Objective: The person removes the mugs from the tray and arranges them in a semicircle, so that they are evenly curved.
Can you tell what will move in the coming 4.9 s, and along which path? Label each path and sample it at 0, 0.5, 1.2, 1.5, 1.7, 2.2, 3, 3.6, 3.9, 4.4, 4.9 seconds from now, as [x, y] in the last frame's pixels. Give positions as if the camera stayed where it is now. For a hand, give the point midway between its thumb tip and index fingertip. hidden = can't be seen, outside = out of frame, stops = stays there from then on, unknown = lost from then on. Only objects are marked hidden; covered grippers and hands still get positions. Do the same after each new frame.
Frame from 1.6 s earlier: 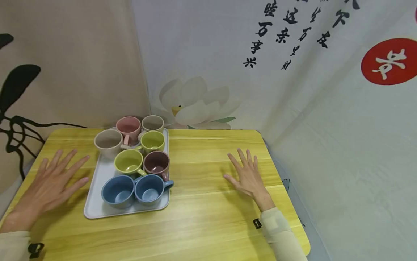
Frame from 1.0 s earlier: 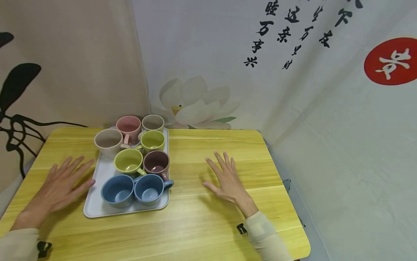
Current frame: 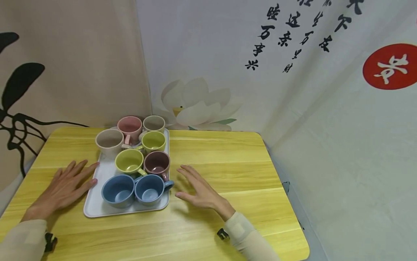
blue mug: [150, 191] [150, 191] [150, 191] [150, 191] [150, 191] [152, 192] [182, 190] [212, 169] [220, 166] [237, 163] [259, 166]
right hand: [173, 181] [166, 187] [166, 190] [165, 191] [165, 193] [167, 196] [194, 196] [217, 183] [223, 181] [234, 178] [246, 177]

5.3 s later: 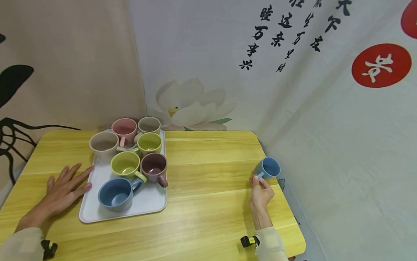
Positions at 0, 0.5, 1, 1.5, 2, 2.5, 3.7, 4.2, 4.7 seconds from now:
right hand: [250, 175] [250, 176] [249, 176] [256, 177] [233, 169] [198, 171] [159, 184] stops

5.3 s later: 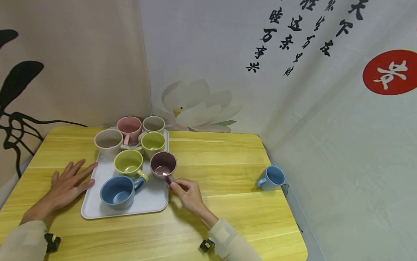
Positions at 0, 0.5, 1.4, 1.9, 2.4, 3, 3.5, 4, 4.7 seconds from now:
dark mauve mug: [164, 165] [180, 158] [212, 153] [234, 156] [248, 157] [256, 160] stops
right hand: [166, 185] [180, 178] [207, 168] [224, 169] [236, 168] [240, 167] stops

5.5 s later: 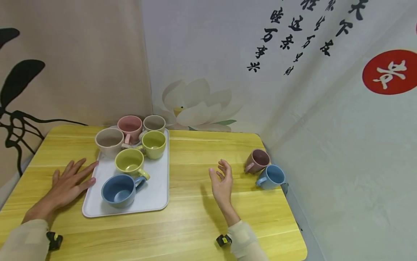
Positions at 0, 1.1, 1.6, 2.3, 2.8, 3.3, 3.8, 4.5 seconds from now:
yellow-green mug: [130, 162] [130, 162] [130, 162] [130, 162] [130, 162] [134, 163] [142, 163] [155, 162]
right hand: [211, 164] [159, 169] [146, 175] [141, 177] [142, 176] [145, 175] [154, 176] [167, 175]

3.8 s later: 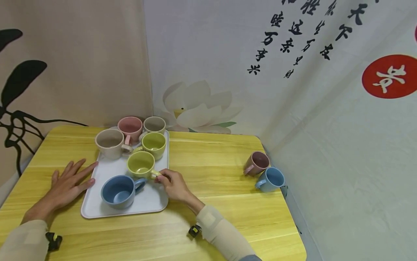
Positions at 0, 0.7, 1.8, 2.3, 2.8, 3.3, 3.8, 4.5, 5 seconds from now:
yellow-green mug: [141, 165] [155, 163] [200, 150] [217, 146] [230, 147] [239, 148] stops
right hand: [153, 178] [166, 177] [202, 167] [215, 161] [225, 161] [231, 161] stops

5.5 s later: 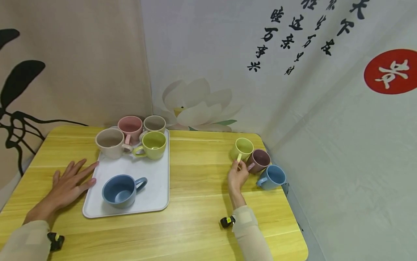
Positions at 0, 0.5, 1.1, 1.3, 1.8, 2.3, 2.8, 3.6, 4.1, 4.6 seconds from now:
blue mug: [120, 191] [120, 191] [120, 191] [120, 191] [120, 191] [120, 191] [121, 191] [128, 187] [148, 175] [167, 171]
right hand: [232, 160] [233, 161] [202, 165] [182, 172] [148, 181] [135, 185] [138, 189] [145, 191] [162, 182] [178, 179]

